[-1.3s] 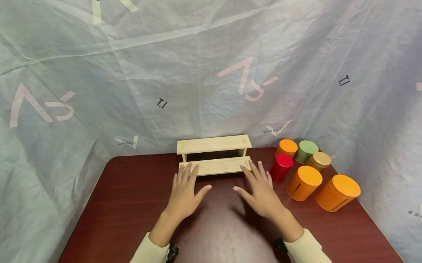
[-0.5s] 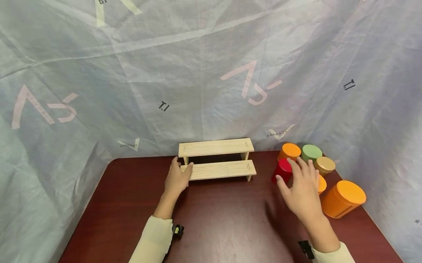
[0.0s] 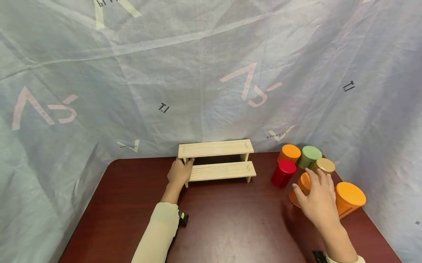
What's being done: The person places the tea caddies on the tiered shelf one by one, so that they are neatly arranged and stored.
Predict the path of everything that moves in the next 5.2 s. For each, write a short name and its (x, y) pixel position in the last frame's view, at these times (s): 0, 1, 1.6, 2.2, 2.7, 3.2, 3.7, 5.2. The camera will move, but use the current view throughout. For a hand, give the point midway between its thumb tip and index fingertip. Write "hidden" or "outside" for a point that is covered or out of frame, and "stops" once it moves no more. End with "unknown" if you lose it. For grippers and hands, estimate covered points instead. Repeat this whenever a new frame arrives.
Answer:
tall orange tea caddy: (303, 188) (292, 188) (277, 183) (254, 176) (244, 169) (236, 165) (226, 162) (203, 152)
left hand: (190, 158) (191, 164) stops
right hand: (304, 177) (299, 177) (286, 171) (263, 164) (252, 159) (243, 155) (233, 153) (207, 147)

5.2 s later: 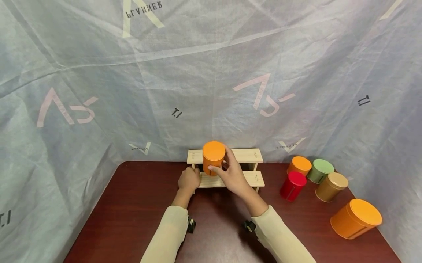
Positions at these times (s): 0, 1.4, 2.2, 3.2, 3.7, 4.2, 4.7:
tall orange tea caddy: (214, 158) (204, 146) stops
right hand: (216, 154) (208, 142) (209, 142) (217, 147) (226, 155) (244, 163) (266, 168)

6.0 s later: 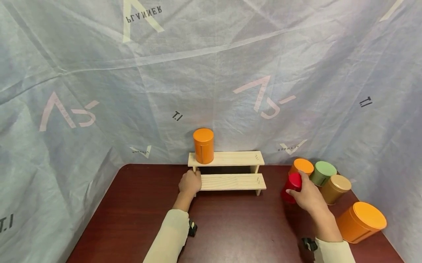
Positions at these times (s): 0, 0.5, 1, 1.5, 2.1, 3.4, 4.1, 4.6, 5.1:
red tea caddy: (293, 188) (289, 182) (279, 174) (271, 174) (264, 173) (243, 163) (234, 161) (229, 153) (227, 150)
right hand: (297, 181) (293, 173) (286, 167) (278, 168) (270, 167) (245, 162) (235, 161) (233, 154) (229, 155)

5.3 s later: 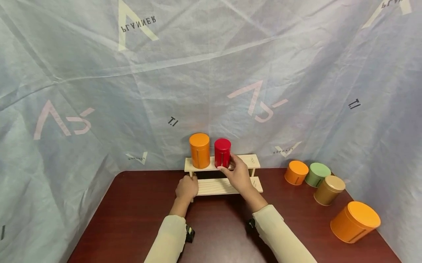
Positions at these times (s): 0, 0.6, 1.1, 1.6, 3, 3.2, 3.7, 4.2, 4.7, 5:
right hand: (224, 160) (222, 161) (223, 160) (224, 161) (253, 167) (262, 171) (290, 182) (333, 192) (357, 205) (359, 208)

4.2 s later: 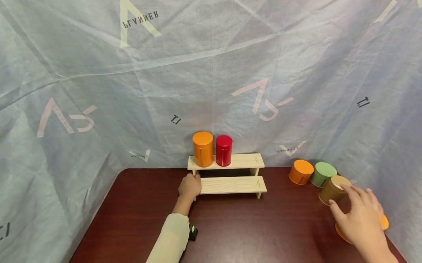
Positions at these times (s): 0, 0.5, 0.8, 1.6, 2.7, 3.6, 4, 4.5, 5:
tall orange tea caddy: (361, 224) (361, 224) (359, 224) (328, 209) (301, 205) (286, 191) (281, 185) (276, 174) (270, 170)
right hand: (339, 193) (364, 207) (366, 210) (336, 193) (309, 192) (291, 182) (287, 176) (282, 166) (276, 163)

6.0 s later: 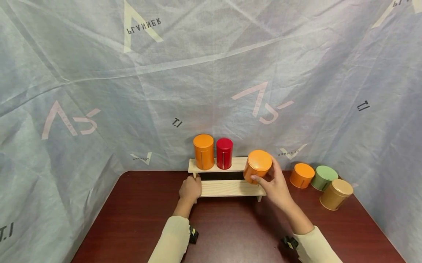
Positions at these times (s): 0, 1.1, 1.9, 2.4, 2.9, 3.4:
tall orange tea caddy: (257, 167) (251, 160) (245, 151) stops
right hand: (260, 165) (253, 155) (248, 148) stops

